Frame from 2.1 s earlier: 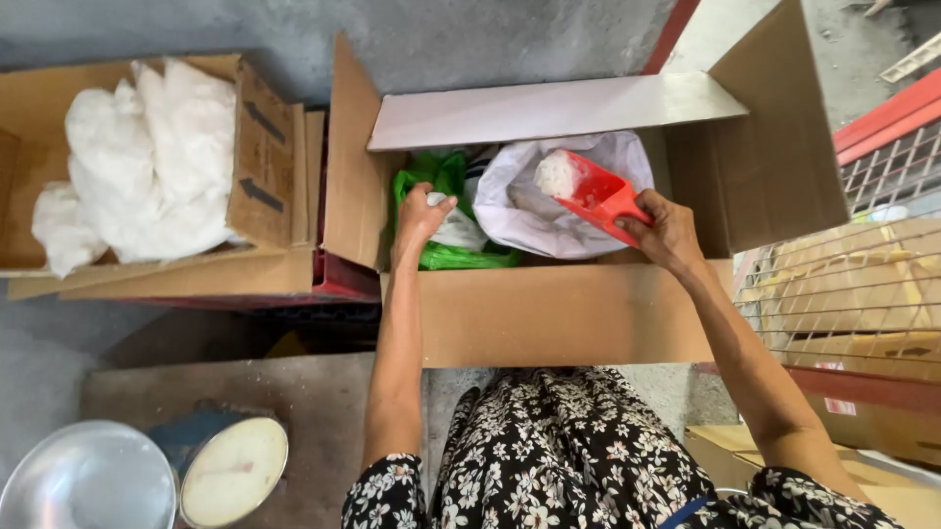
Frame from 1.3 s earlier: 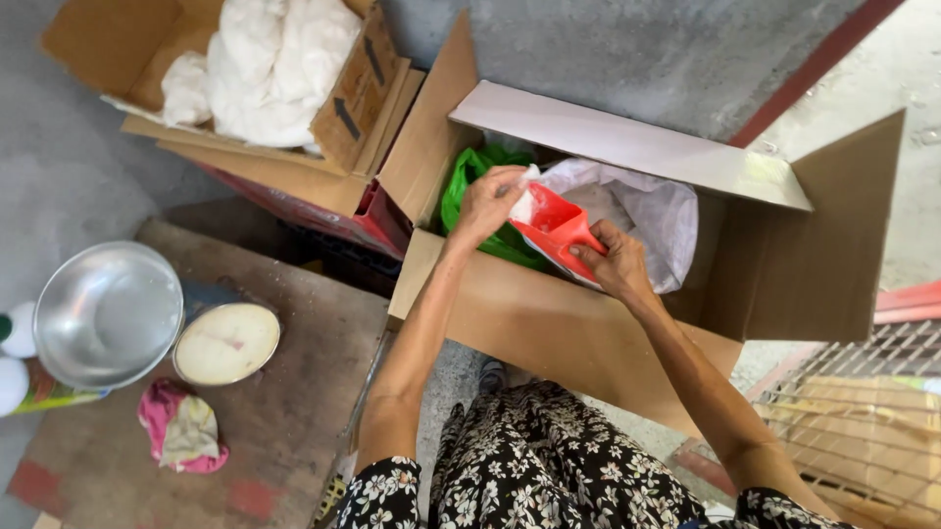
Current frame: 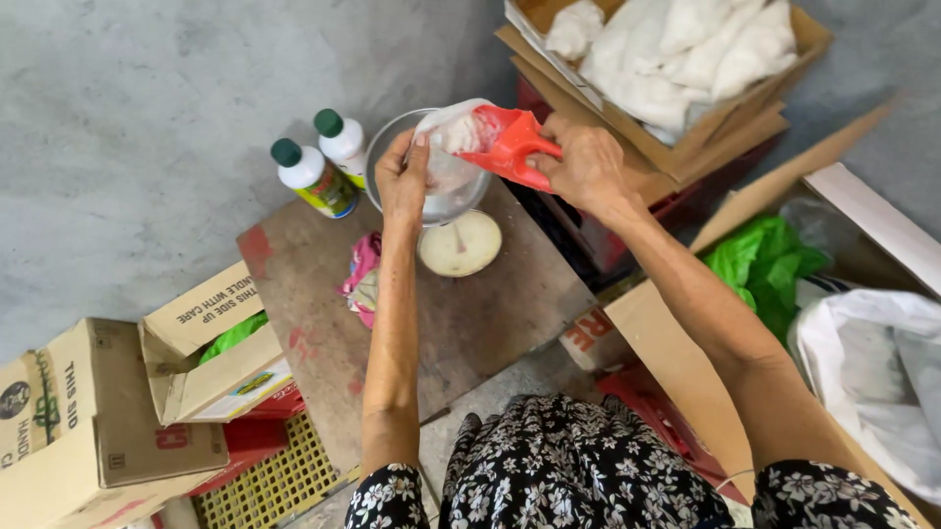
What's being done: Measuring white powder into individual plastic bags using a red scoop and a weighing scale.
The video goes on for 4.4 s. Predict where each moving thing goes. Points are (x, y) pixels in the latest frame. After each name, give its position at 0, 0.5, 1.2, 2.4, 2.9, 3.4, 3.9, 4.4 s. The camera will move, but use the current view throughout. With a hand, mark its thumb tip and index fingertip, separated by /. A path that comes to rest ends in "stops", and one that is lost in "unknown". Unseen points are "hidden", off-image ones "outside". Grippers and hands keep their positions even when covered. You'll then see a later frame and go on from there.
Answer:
red plastic scoop: (507, 145) (448, 152) (437, 142) (455, 144) (587, 168) (940, 383) outside (930, 425)
small clear plastic bag: (451, 156) (442, 179) (432, 169) (435, 172) (397, 153) stops
white woven sack of powder: (876, 379) (876, 379) (876, 379) (876, 379) (876, 379) (876, 379) (876, 379) (905, 378)
left hand: (423, 137)/(432, 128) (403, 146)/(413, 142) (382, 136)/(395, 134) (398, 141)/(386, 126) (501, 154)/(494, 128) (698, 280)/(710, 266) (858, 334)/(842, 287) (863, 326)/(852, 288)
right hand: (531, 163)/(546, 135) (477, 158)/(469, 134) (469, 128)/(452, 122) (484, 141)/(467, 123) (614, 199)/(638, 174) outside outside outside

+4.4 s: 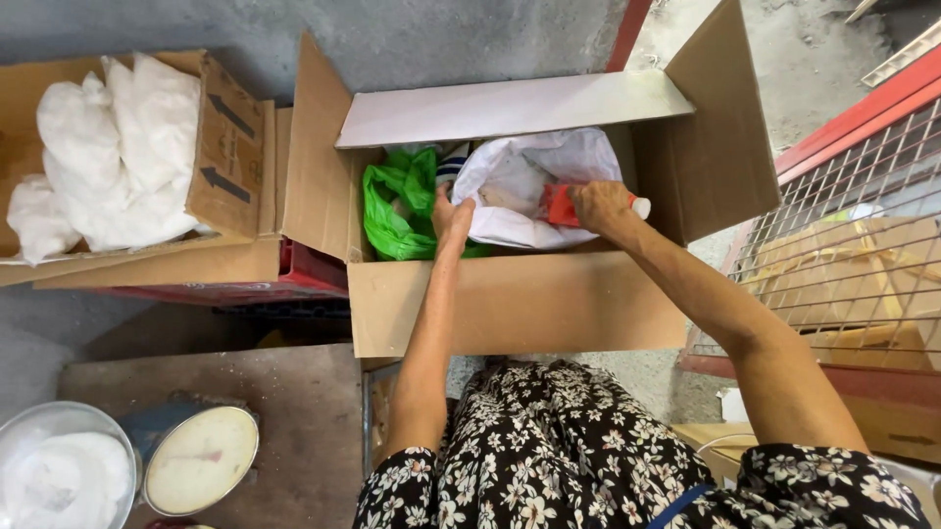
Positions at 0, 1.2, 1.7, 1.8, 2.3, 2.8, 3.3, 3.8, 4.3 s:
red plastic scoop: (562, 204) (537, 215) (535, 215) (534, 215) (537, 222) (536, 221) (571, 215) (536, 198) (541, 198)
white woven sack of powder: (532, 187) (534, 203) (533, 209) (535, 209) (549, 209) (554, 207) (547, 201) (552, 200) (532, 194)
left hand: (472, 199)/(445, 183) (431, 184)/(440, 175) (437, 189)/(417, 197) (439, 194)/(429, 200) (454, 186)/(459, 184) (481, 184)/(470, 169) (490, 189)/(481, 176) (496, 195)/(490, 184) (463, 174)/(454, 166)
right hand: (578, 198)/(577, 196) (551, 224)/(567, 217) (558, 223)/(562, 217) (556, 226)/(562, 217) (546, 230)/(555, 222) (548, 223)/(553, 217) (589, 219)/(593, 220) (541, 201)/(550, 204) (553, 209)/(566, 200)

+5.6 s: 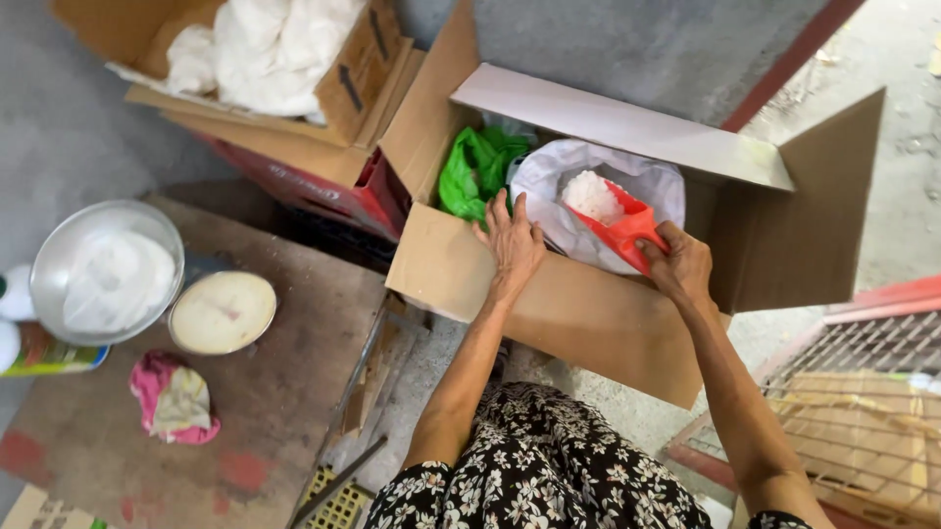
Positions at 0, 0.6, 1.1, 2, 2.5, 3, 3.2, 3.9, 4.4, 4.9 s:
red plastic scoop: (617, 220) (507, 203) (325, 220) (214, 227) (167, 265) (164, 249) (152, 263) (153, 247) (145, 232) (217, 205)
small clear plastic bag: (118, 279) (118, 279) (118, 279) (169, 281) (138, 298) (155, 289) (154, 296) (157, 286) (157, 276) (130, 251)
left hand: (537, 226)/(522, 195) (421, 254)/(398, 232) (114, 331)/(81, 319) (98, 285)/(92, 282) (61, 290)/(40, 272) (55, 294)/(41, 275) (48, 291)/(35, 274) (48, 289)/(36, 272) (59, 277)/(39, 261) (75, 273)/(21, 257)
right hand: (639, 243)/(653, 243) (518, 223)/(526, 214) (299, 233)/(306, 218) (164, 238)/(166, 221) (116, 274)/(109, 254) (109, 271)/(82, 254) (101, 274)/(77, 263) (96, 245)/(72, 250) (104, 244)/(80, 229) (178, 218)/(164, 198)

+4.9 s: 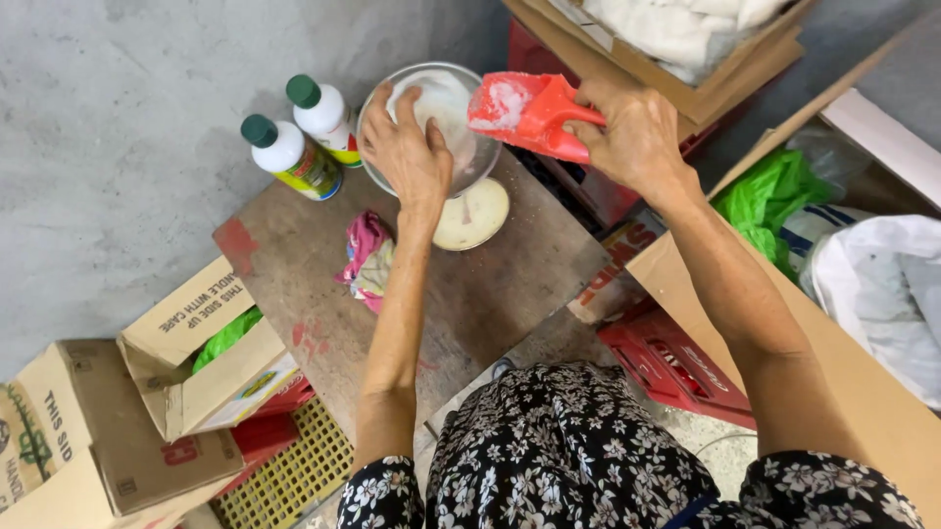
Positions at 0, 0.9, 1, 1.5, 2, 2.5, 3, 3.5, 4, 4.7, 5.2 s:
red plastic scoop: (532, 115) (897, 330) (897, 331) (831, 320) stops
small clear plastic bag: (441, 121) (393, 129) (393, 129) (393, 129) (393, 129) (393, 129) (393, 129) (393, 129) (391, 124) (377, 97) (375, 97)
left hand: (432, 125)/(413, 91) (815, 293)/(829, 261) (833, 310)/(845, 277) (845, 283)/(872, 283) (833, 332)/(864, 305) (667, 254)/(670, 231) (478, 210)/(475, 185) (360, 158)/(344, 146) (357, 126)/(344, 119) (340, 56)/(341, 49) (296, 29)/(284, 8)
right hand: (571, 123)/(575, 99) outside outside (889, 318)/(867, 289) (901, 270)/(900, 258) (678, 223)/(676, 210) (496, 163)/(491, 148) (422, 88)/(435, 67) (405, 75)/(409, 81) (405, 55)/(404, 55) (393, 19)/(393, 17)

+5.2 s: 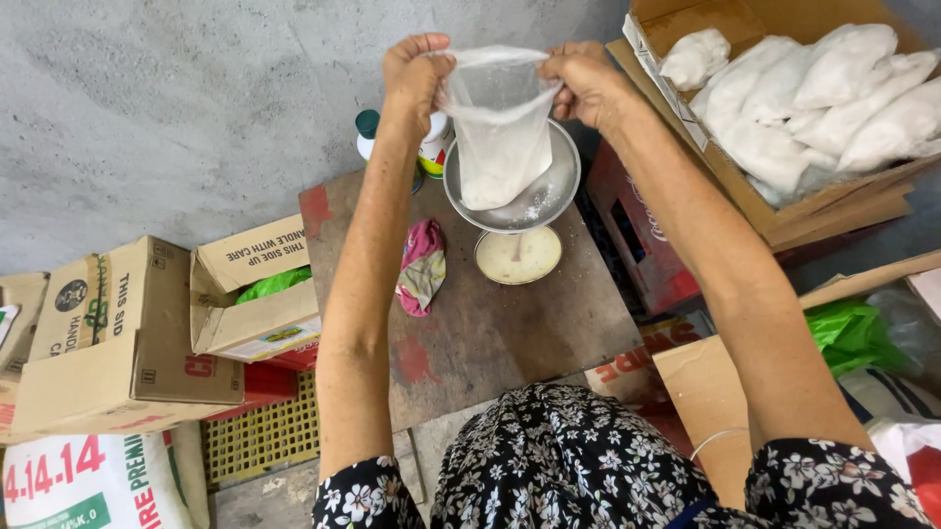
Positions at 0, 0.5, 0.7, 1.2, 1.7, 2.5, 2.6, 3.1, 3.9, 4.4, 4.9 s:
small clear plastic bag: (500, 135) (494, 108) (494, 111) (494, 118) (502, 162) (503, 166) (507, 166) (513, 178) (520, 163) (538, 225) (507, 199)
left hand: (450, 62)/(444, 42) (397, 31)/(407, 14) (400, 46)/(406, 29) (406, 22)/(404, 30) (507, 57)/(508, 55) (528, 178)/(513, 154) (522, 174)/(515, 156) (523, 184)/(520, 171) (512, 149)/(515, 140) (522, 189)/(537, 183) (491, 169)/(497, 166)

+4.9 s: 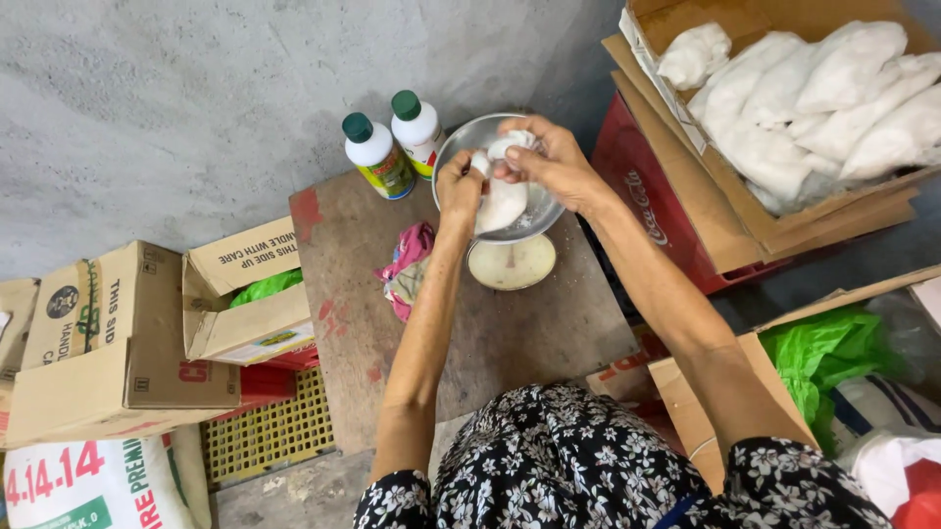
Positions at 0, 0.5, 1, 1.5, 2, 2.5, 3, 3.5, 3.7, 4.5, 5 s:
small clear plastic bag: (501, 191) (507, 204) (504, 207) (506, 207) (508, 211) (514, 216) (511, 216) (516, 214) (522, 211) (507, 196) (566, 150)
left hand: (484, 160)/(490, 157) (487, 181)/(493, 172) (488, 182)/(487, 173) (497, 179)/(494, 175) (498, 180)/(498, 179) (499, 180)/(496, 173) (500, 180)/(508, 179) (501, 175)/(501, 168) (515, 188)/(507, 164) (495, 184)/(484, 156) (557, 167)/(558, 151)
right hand: (507, 154)/(504, 145) (499, 169)/(501, 167) (499, 184)/(499, 174) (505, 172)/(505, 167) (508, 175)/(504, 162) (511, 179)/(508, 177) (516, 175)/(519, 158) (511, 175)/(516, 171) (513, 160)/(515, 161) (501, 172)/(511, 155) (572, 105)/(600, 111)

